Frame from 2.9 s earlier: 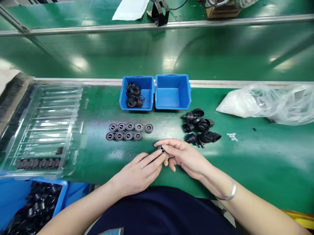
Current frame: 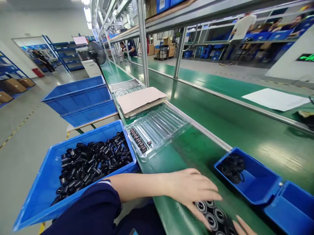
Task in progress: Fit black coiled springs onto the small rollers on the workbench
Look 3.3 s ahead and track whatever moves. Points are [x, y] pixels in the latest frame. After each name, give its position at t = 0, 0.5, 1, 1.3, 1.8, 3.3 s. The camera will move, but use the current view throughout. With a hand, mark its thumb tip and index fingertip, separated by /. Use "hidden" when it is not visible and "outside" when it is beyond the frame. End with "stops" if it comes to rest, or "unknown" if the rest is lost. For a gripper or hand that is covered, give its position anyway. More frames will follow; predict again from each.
black coiled spring: [150, 144] [166, 154] [204, 179] [196, 180] [203, 181] [196, 187]
left hand: [212, 226]/[218, 195] [157, 139]/[155, 138] [203, 181]/[204, 169] [189, 169]/[199, 175] [195, 169]/[204, 178] [195, 189]/[205, 189]

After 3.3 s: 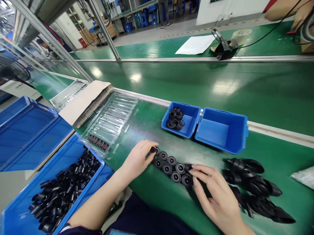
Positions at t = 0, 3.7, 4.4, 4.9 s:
bunch of black coiled springs: [98, 142] [129, 155] [188, 197] [192, 192]
left hand: [153, 152]/[159, 147] [140, 168]/[135, 143] [192, 207]/[191, 166] [196, 201]/[196, 164]
right hand: [196, 181]/[191, 172] [174, 191]/[172, 157] [203, 229]/[197, 169] [202, 205]/[202, 169]

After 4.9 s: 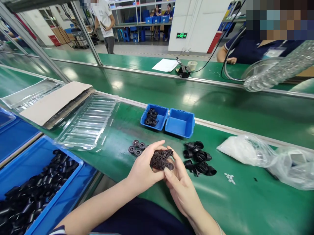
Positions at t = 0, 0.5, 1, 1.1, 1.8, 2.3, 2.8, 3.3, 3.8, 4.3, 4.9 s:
bunch of black coiled springs: [161, 161] [160, 160] [156, 159] [157, 160] [158, 170] [157, 165] [152, 160] [149, 169] [134, 163] [121, 156] [118, 155]
black coiled spring: hidden hidden hidden hidden hidden hidden hidden hidden [151, 163] [142, 143] [143, 145]
left hand: [165, 169]/[164, 143] [165, 170]/[156, 137] [159, 169]/[153, 137] [158, 169]/[154, 138] [155, 156]/[163, 151] [147, 150]/[157, 149] [144, 148]/[150, 145] [152, 170]/[150, 158] [138, 164]/[135, 156] [126, 161]/[124, 149] [125, 155]/[119, 144]
right hand: [167, 166]/[168, 147] [167, 166]/[167, 148] [176, 158]/[164, 147] [174, 158]/[164, 148] [166, 172]/[170, 154] [166, 172]/[164, 152] [161, 178]/[163, 164] [158, 185]/[158, 177] [151, 168]/[148, 163] [144, 146]/[142, 142] [145, 150]/[141, 144]

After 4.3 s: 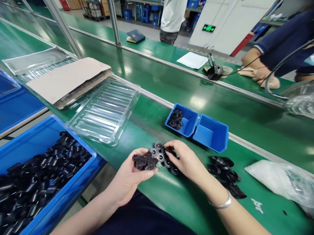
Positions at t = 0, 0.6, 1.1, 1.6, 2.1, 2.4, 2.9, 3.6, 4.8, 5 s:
bunch of black coiled springs: [145, 161] [140, 159] [153, 158] [156, 162] [157, 165] [151, 161] [151, 156] [152, 161] [159, 165] [159, 165]
black coiled spring: hidden hidden hidden hidden hidden [177, 166] [188, 154] hidden hidden hidden
black coiled spring: hidden hidden hidden hidden hidden hidden hidden hidden [192, 162] [183, 164]
left hand: [154, 171]/[147, 153] [152, 163]/[140, 144] [161, 169]/[155, 144] [164, 171]/[163, 150] [163, 176]/[166, 158] [160, 175]/[159, 155] [154, 164]/[154, 143] [160, 172]/[160, 149] [168, 176]/[167, 156] [167, 175]/[166, 156]
right hand: [168, 153]/[166, 147] [168, 157]/[164, 149] [159, 170]/[156, 151] [160, 175]/[164, 156] [164, 181]/[166, 172] [180, 165]/[175, 162] [185, 156]/[184, 152] [174, 164]/[177, 149] [191, 164]/[189, 159] [185, 167]/[181, 161]

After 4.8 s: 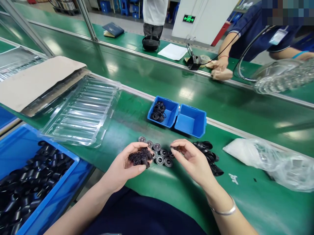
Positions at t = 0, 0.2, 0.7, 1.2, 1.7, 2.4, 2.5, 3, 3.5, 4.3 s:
bunch of black coiled springs: [140, 157] [141, 158] [141, 158] [146, 162] [148, 160] [146, 163] [147, 163] [148, 165] [150, 164] [119, 154]
black coiled spring: [173, 149] [166, 153] [165, 150] hidden hidden hidden hidden hidden hidden hidden
black coiled spring: hidden hidden hidden hidden [162, 158] [179, 155] [177, 154] [178, 155] hidden hidden
left hand: [148, 166]/[147, 147] [148, 165]/[147, 147] [150, 165]/[148, 149] [160, 168]/[152, 153] [158, 161]/[156, 154] [156, 170]/[152, 155] [156, 171]/[152, 155] [156, 173]/[155, 155] [157, 169]/[153, 156] [126, 154]/[125, 148]
right hand: [172, 152]/[170, 147] [168, 155]/[164, 150] [167, 157]/[165, 146] [151, 176]/[154, 158] [164, 164]/[161, 156] [176, 157]/[173, 151] [176, 157]/[173, 151] [175, 157]/[173, 151] [157, 179]/[159, 156] [142, 149]/[138, 144]

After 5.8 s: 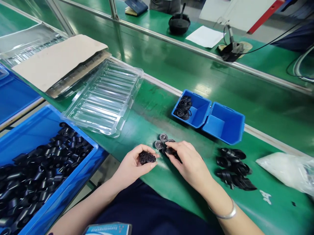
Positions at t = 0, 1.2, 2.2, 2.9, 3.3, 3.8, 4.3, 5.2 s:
bunch of black coiled springs: [146, 158] [160, 167] [157, 165] [155, 164] [155, 163] [166, 181] [160, 172] [168, 177]
black coiled spring: hidden hidden [189, 162] [177, 155] stops
black coiled spring: hidden hidden hidden hidden hidden [180, 190] [187, 165] [184, 162]
left hand: [156, 163]/[153, 155] [161, 174]/[166, 155] [166, 173]/[166, 160] [164, 171]/[164, 159] [164, 172]/[164, 156] [174, 192]/[177, 172] [173, 182]/[170, 168] [179, 190]/[177, 171]
right hand: [170, 154]/[166, 145] [163, 175]/[164, 160] [196, 161]/[190, 157] [177, 160]/[174, 151] [176, 171]/[179, 152] [178, 194]/[180, 183] [186, 169]/[183, 161] [179, 194]/[182, 169]

